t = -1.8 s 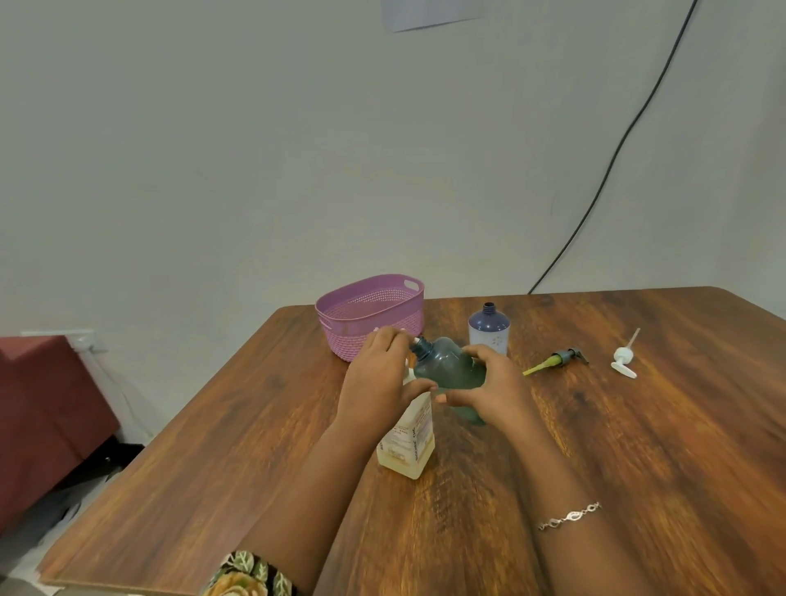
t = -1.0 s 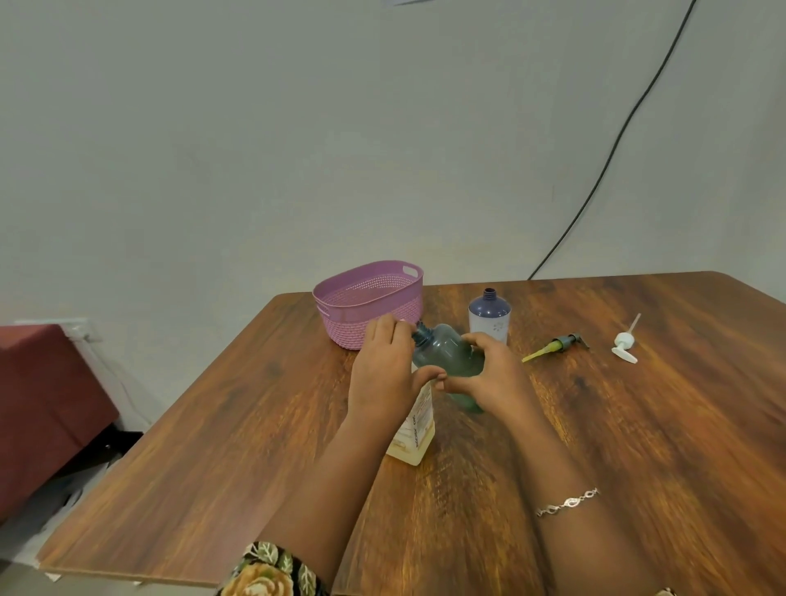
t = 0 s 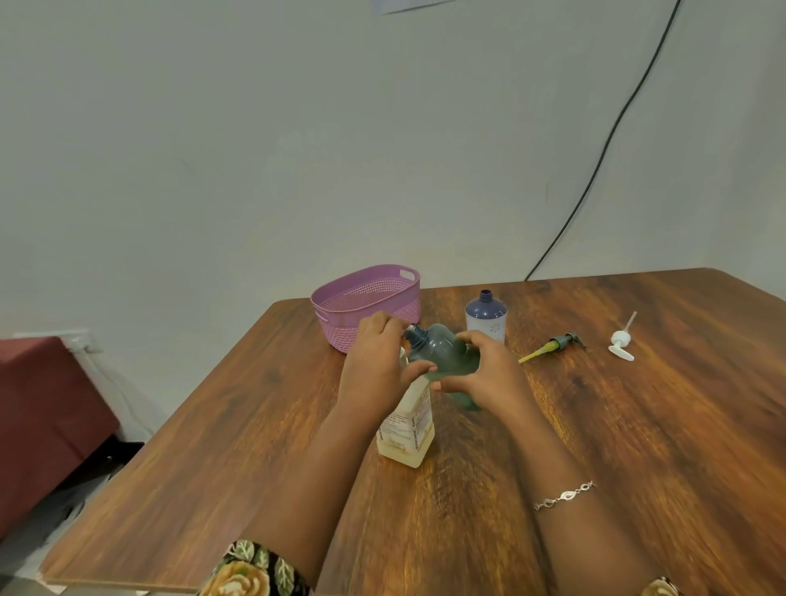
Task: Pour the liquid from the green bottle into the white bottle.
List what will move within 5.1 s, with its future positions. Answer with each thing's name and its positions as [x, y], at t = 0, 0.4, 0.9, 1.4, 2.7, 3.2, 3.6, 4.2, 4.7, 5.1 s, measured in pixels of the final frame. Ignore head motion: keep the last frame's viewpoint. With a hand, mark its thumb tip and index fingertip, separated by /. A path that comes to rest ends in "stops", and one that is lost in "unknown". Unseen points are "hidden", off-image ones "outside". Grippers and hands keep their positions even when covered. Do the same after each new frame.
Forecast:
left hand: [435, 354]/[412, 317] [443, 368]/[414, 322] [443, 370]/[416, 325] [426, 365]/[398, 314] [441, 371]/[405, 308] [439, 367]/[405, 302] [430, 377]/[402, 310] [437, 379]/[407, 312] [431, 383]/[407, 313] [433, 371]/[412, 320]

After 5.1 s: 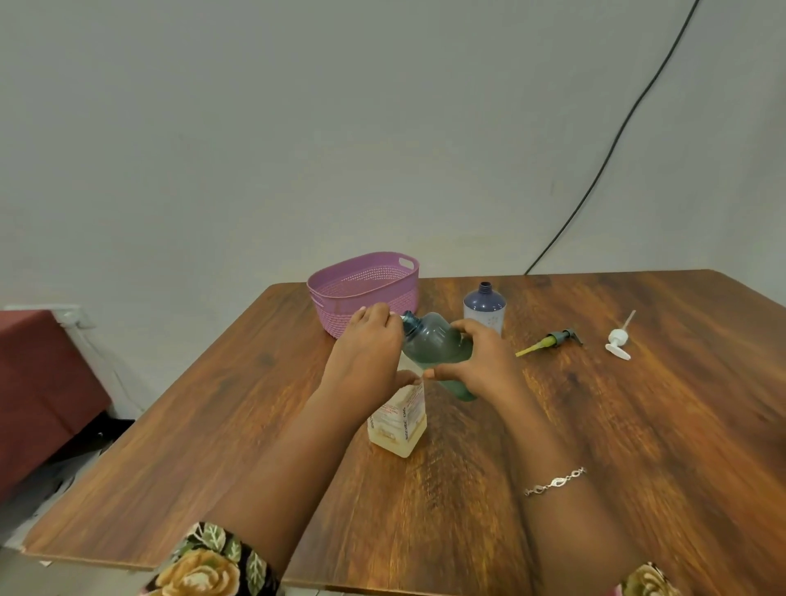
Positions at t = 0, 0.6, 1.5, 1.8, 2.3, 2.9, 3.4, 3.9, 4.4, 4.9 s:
left hand: [429, 362]/[410, 310] [425, 379]/[405, 313] [433, 367]/[404, 294] [431, 375]/[404, 307] [428, 380]/[408, 318] [430, 382]/[408, 314] [384, 303]/[393, 308] [392, 317]/[395, 315] [390, 310]/[400, 291] [395, 302]/[397, 284]

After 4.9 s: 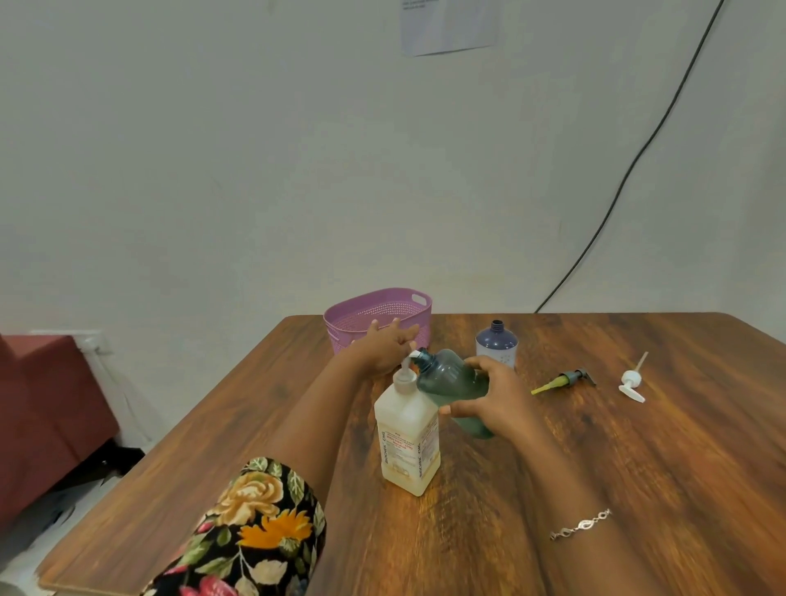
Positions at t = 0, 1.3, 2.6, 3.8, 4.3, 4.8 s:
left hand: [413, 339]/[414, 321] [398, 363]/[414, 333] [407, 349]/[410, 325] [405, 353]/[411, 330] [409, 352]/[410, 331] [407, 349]/[406, 346]

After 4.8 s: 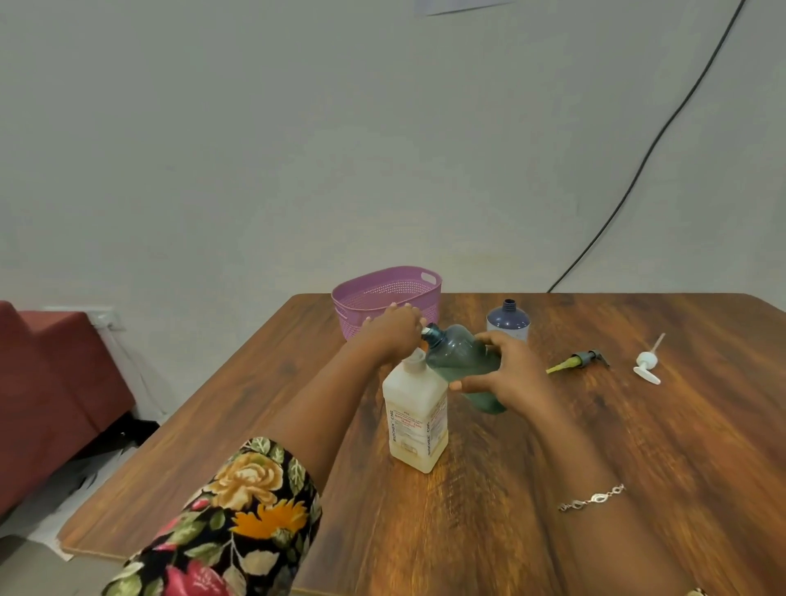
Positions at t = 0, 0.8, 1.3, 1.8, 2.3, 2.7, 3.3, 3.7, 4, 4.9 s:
left hand: [417, 329]/[415, 325] [420, 326]/[418, 329] [420, 327]/[432, 336] [418, 327]/[430, 343] [419, 327]/[432, 344] [418, 327]/[429, 344] [418, 324]/[427, 342] [428, 355]/[412, 337] [433, 336]/[416, 306] [428, 339]/[428, 347]

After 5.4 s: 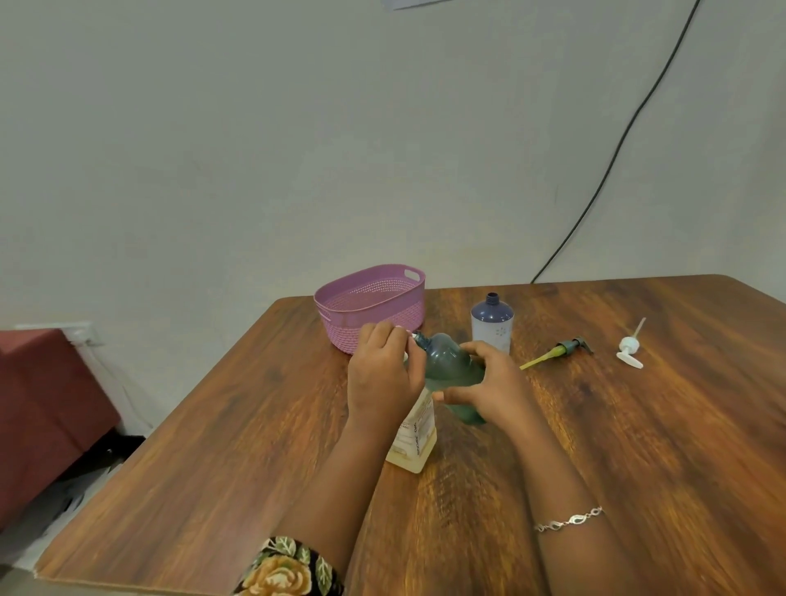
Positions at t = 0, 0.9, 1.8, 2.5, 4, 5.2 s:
left hand: [409, 338]/[408, 348] [389, 348]/[404, 335] [393, 347]/[408, 347] [391, 341]/[405, 334] [388, 349]/[405, 338] [395, 352]/[407, 335]

